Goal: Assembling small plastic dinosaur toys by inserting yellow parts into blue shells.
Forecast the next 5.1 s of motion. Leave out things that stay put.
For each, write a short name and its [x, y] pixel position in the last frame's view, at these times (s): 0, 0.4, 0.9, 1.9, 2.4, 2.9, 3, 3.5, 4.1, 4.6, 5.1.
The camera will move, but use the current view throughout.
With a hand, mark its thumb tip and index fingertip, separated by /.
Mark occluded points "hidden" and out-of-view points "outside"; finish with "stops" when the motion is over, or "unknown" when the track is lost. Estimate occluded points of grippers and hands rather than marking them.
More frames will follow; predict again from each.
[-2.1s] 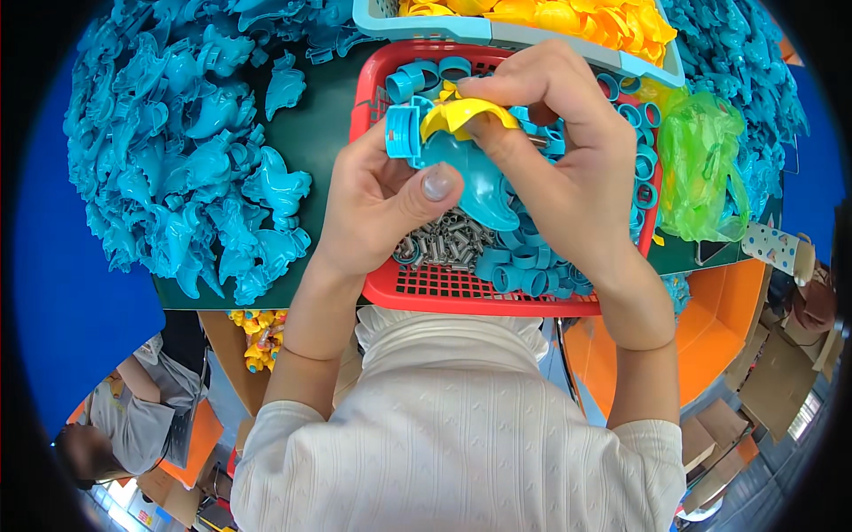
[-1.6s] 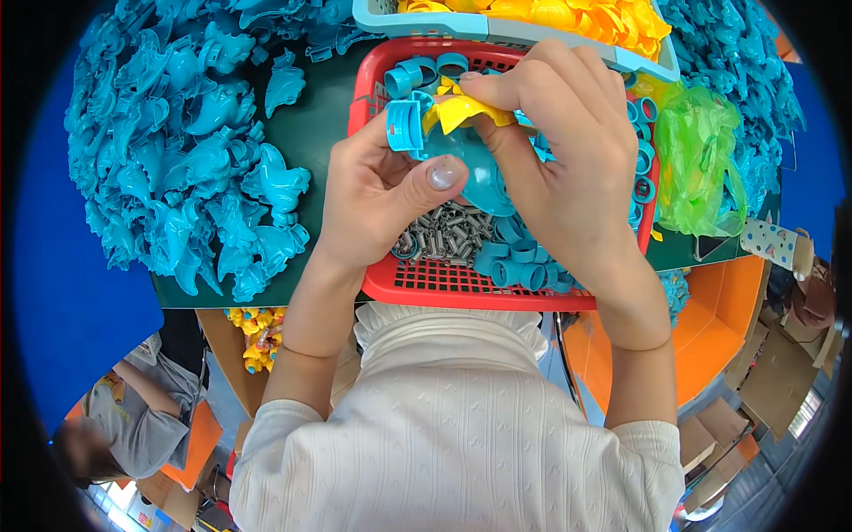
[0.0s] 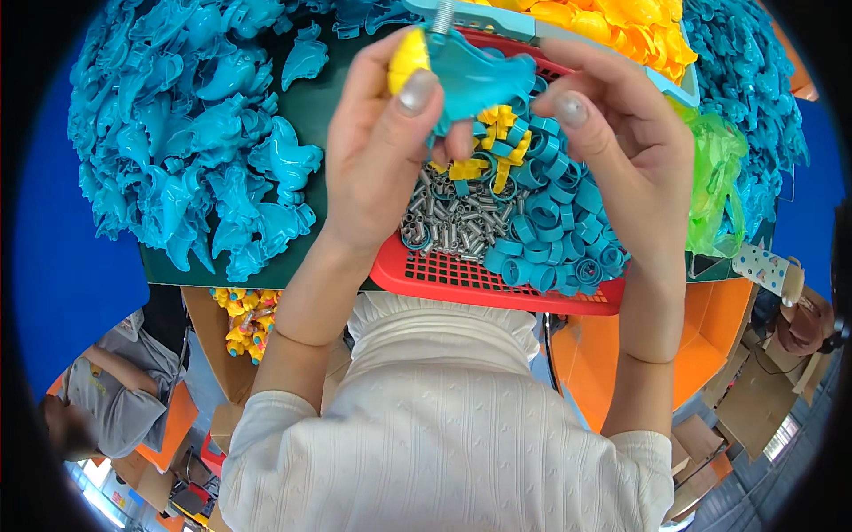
blue dinosaur shell half with spring: [473, 77] [463, 89] [499, 124] [505, 155] [469, 103] [476, 113] [483, 116] [492, 124] [489, 125] [465, 101] [465, 92]
yellow belly piece: [407, 61] [403, 86] [463, 122] [468, 127] [415, 79] [426, 96] [434, 92] [447, 99] [440, 100] [399, 101] [427, 109]
small yellow spine strip: hidden hidden [506, 99] [514, 117] [481, 64] [489, 81] [498, 82] [510, 88] [504, 93] [470, 59] [475, 54]
blue dinosaur shell half: hidden hidden hidden hidden hidden hidden hidden hidden [742, 75] [558, 93] [516, 130]
left hand: [447, 100]/[458, 47] [422, 80]/[439, 57] [509, 154]/[459, 84] [497, 164]/[473, 96] [426, 70]/[453, 44] [445, 96]/[472, 63] [447, 96]/[477, 63] [448, 92]/[486, 75] [453, 98]/[474, 73] [404, 117]/[432, 31] [471, 149]/[423, 39]
right hand: [545, 116]/[538, 82] [478, 182]/[476, 166] [532, 129]/[541, 116] [526, 149]/[535, 134] [663, 137]/[657, 118] [710, 51]/[708, 43] [732, 61]/[731, 55] [694, 64]/[694, 58] [746, 78]/[749, 69] [580, 81]/[582, 37] [558, 135]/[510, 61]

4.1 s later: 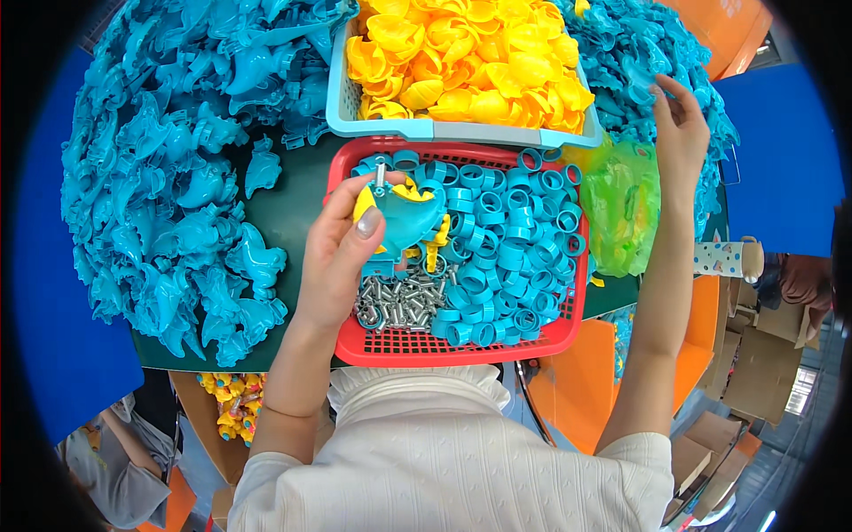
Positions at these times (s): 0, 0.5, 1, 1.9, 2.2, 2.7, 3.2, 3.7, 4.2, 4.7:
blue dinosaur shell half with spring: [405, 221] [374, 214] [377, 204] [376, 205] [383, 202] [393, 206] [393, 209] [407, 225] [426, 209] [384, 189]
yellow belly piece: [365, 207] [329, 222] [352, 222] [390, 231] [393, 231] [401, 231] [377, 241] [370, 245] [406, 232] [365, 208]
small yellow spine strip: [413, 192] [373, 182] [379, 172] [402, 171] [412, 171] [416, 172] [420, 201] [429, 229] hidden hidden
blue dinosaur shell half: [644, 90] [456, 180] [420, 224] [442, 185] [437, 200] [438, 207] [420, 223] [413, 244] [438, 237] [396, 199]
left hand: [371, 207]/[391, 176] [330, 240]/[349, 155] [385, 249]/[343, 162] [421, 254]/[382, 175] [425, 253]/[387, 172] [426, 260]/[394, 174] [416, 258]/[393, 163] [423, 262]/[412, 200] [438, 274]/[412, 180] [421, 245]/[367, 153]
right hand: [649, 92]/[652, 80] [472, 166]/[470, 125] [447, 224]/[412, 165] [439, 225]/[453, 130] [446, 232]/[446, 141] [445, 239]/[437, 154] [416, 269]/[424, 168] [433, 256]/[435, 217] [439, 252]/[436, 195] [414, 259]/[423, 175]

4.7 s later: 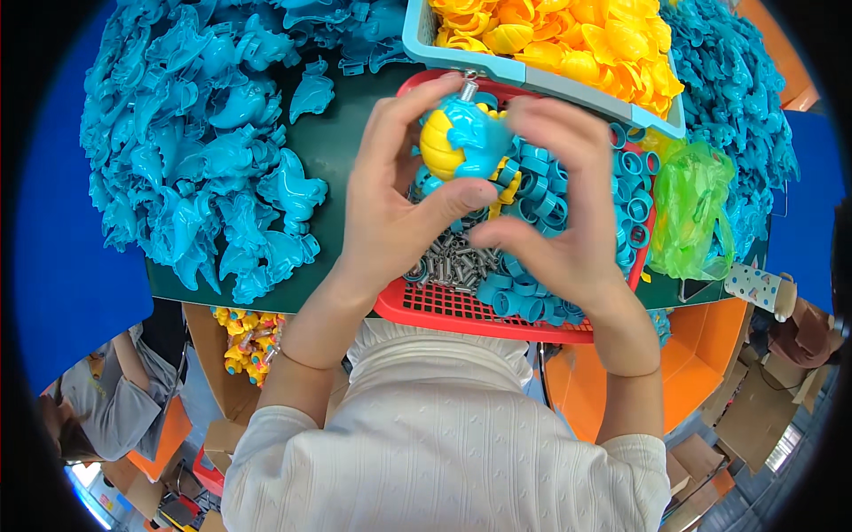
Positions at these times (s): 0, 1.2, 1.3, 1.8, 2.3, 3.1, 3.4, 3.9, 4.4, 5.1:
blue dinosaur shell half with spring: [466, 126] [460, 174] [462, 169] [489, 181] [498, 188] [472, 157] [480, 166] [491, 171] [477, 164] [473, 175]
yellow belly piece: [441, 144] [468, 154] [472, 152] [486, 158] [490, 174] [463, 139] [477, 150] [480, 154] [468, 143] [461, 157]
blue dinosaur shell half: [479, 141] [503, 156] [507, 152] [498, 125] [507, 142] [490, 110] [501, 125] [502, 126] [488, 117] [478, 122]
blue plastic ring: hidden hidden hidden hidden hidden hidden hidden [559, 150] [550, 135] [524, 147]
left hand: [500, 198]/[451, 84] [504, 247]/[464, 103] [503, 234]/[462, 100] [501, 224]/[462, 92] [508, 230]/[488, 117] [500, 197]/[466, 92] [507, 212]/[482, 105] [507, 207]/[486, 111] [493, 190]/[471, 112] [498, 217]/[459, 108]
right hand: [484, 213]/[516, 121] [499, 239]/[515, 116] [483, 242]/[507, 109] [521, 208]/[536, 115] [527, 204]/[536, 120] [581, 204]/[579, 178] [573, 223]/[580, 207] [556, 175]/[564, 117] [525, 177]/[549, 109] [516, 188]/[528, 119]

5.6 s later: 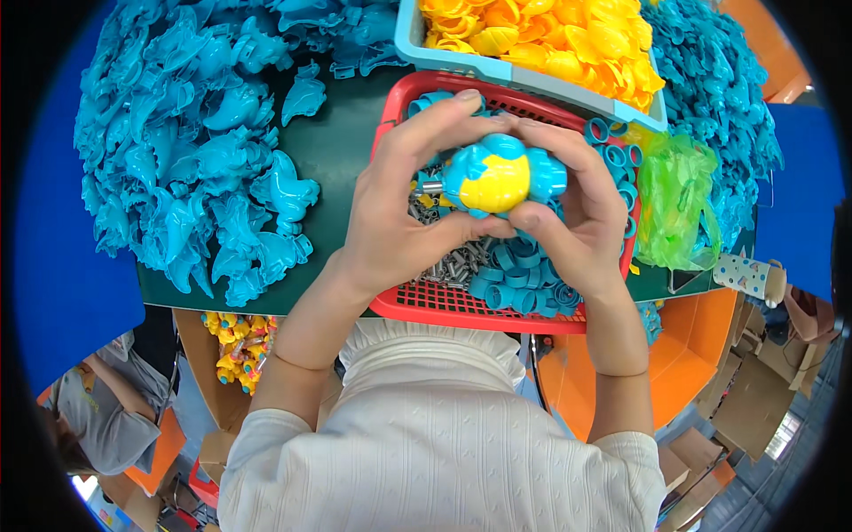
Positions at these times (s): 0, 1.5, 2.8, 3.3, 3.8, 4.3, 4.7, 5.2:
blue dinosaur shell half: hidden hidden [282, 137] [359, 109] [462, 125] [487, 151] [490, 158] [470, 141]
small yellow spine strip: hidden hidden hidden hidden [547, 104] [507, 123] [512, 128] [496, 117]
blue dinosaur shell half: [285, 189] [285, 189] [340, 169] [353, 175] stops
left hand: [504, 235]/[465, 98] [376, 115]/[362, 84] [264, 131]/[265, 111] [374, 124]/[347, 43] [488, 168]/[447, 78] [510, 221]/[479, 89] [503, 234]/[493, 92] [487, 223]/[465, 75]
right hand: [518, 213]/[537, 128] [458, 191]/[447, 165] [464, 204]/[467, 194] [460, 200]/[459, 194] [543, 134]/[559, 116] [515, 148]/[525, 124] [515, 144]/[529, 129] [513, 143]/[514, 120]

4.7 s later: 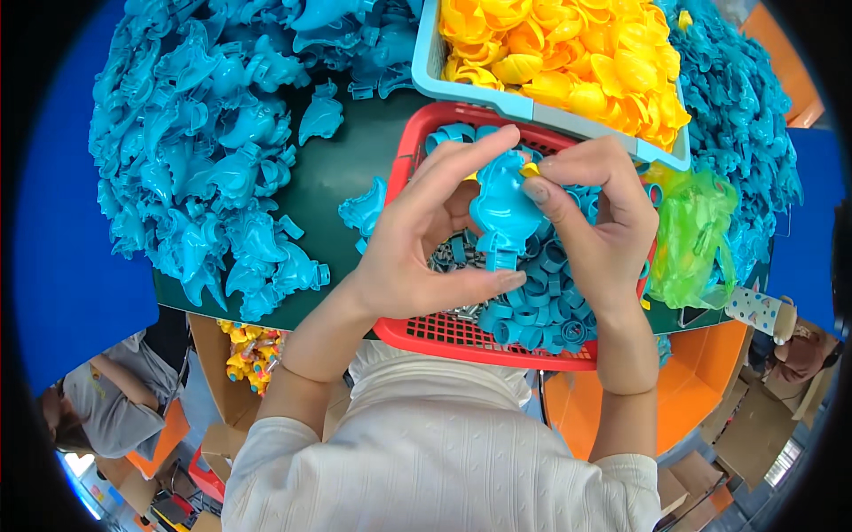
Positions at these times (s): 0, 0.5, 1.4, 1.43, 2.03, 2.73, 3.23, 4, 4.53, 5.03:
blue dinosaur shell half: [505, 206] [485, 188] [482, 209] [480, 203] [409, 124] [386, 121] [400, 122] [475, 197] [459, 208] [427, 213]
small yellow spine strip: [530, 170] [514, 159] [521, 182] [521, 177] [452, 112] [416, 106] [432, 113] [507, 227] [488, 242] [470, 255]
small metal spring: hidden hidden hidden hidden hidden hidden hidden [564, 199] [510, 228] [493, 238]
left hand: [513, 282]/[511, 135] [497, 273]/[484, 115] [489, 295]/[502, 129] [486, 283]/[489, 118] [366, 150]/[398, 78] [341, 136]/[382, 87] [358, 131]/[398, 89] [483, 206]/[481, 148] [495, 226]/[490, 171] [484, 214]/[472, 188]
right hand: [532, 186]/[547, 174] [530, 187]/[533, 165] [535, 208]/[532, 187] [535, 203]/[533, 182] [527, 189]/[526, 170] [486, 235]/[485, 218] [453, 279]/[431, 268] [561, 212]/[552, 192] [517, 238]/[528, 232] [491, 259]/[516, 246]

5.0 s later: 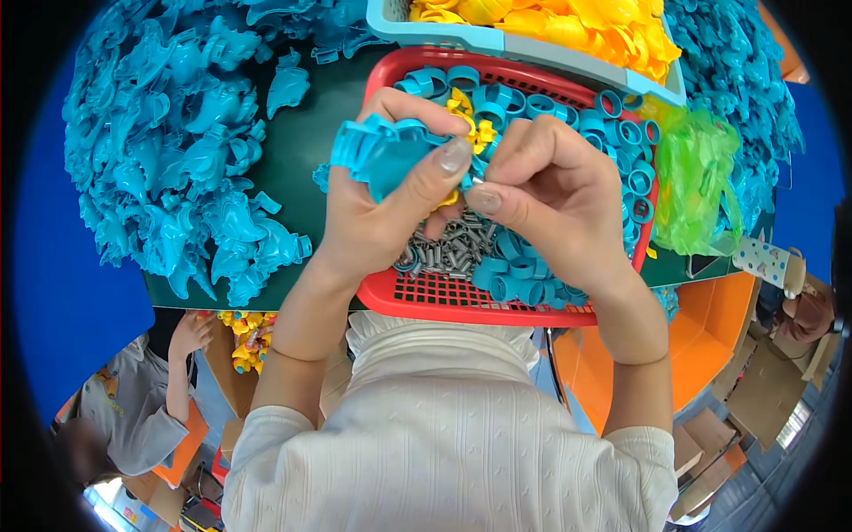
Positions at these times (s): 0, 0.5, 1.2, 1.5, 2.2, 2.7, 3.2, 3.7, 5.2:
blue dinosaur shell half: [397, 157] [391, 92] [405, 79] [393, 93] [435, 114] [487, 159] [482, 167] [479, 164] [461, 113]
small yellow spine strip: [450, 199] [444, 96] [444, 75] [433, 91] [484, 139] [525, 192] [513, 197] [511, 195] [501, 104]
small metal spring: [477, 181] [445, 49] [443, 36] [441, 48] [502, 94] [545, 156] hidden hidden [507, 59]
yellow belly piece: hidden hidden hidden hidden [577, 15] [574, 105] [498, 126] [494, 124] [443, 76]
left hand: [461, 151]/[447, 126] [398, 90]/[395, 31] [368, 70]/[407, 33] [359, 85]/[401, 41] [438, 121]/[452, 63] [511, 215]/[511, 123] [471, 185]/[482, 129] [477, 181]/[476, 126] [461, 135]/[438, 54]
right hand: [477, 205]/[503, 187] [580, 121]/[578, 108] [518, 196]/[516, 180] [551, 68]/[563, 55] [593, 35]/[583, 34] [566, 121]/[598, 62] [537, 136]/[536, 120] [530, 131]/[532, 113] [558, 117]/[569, 70]

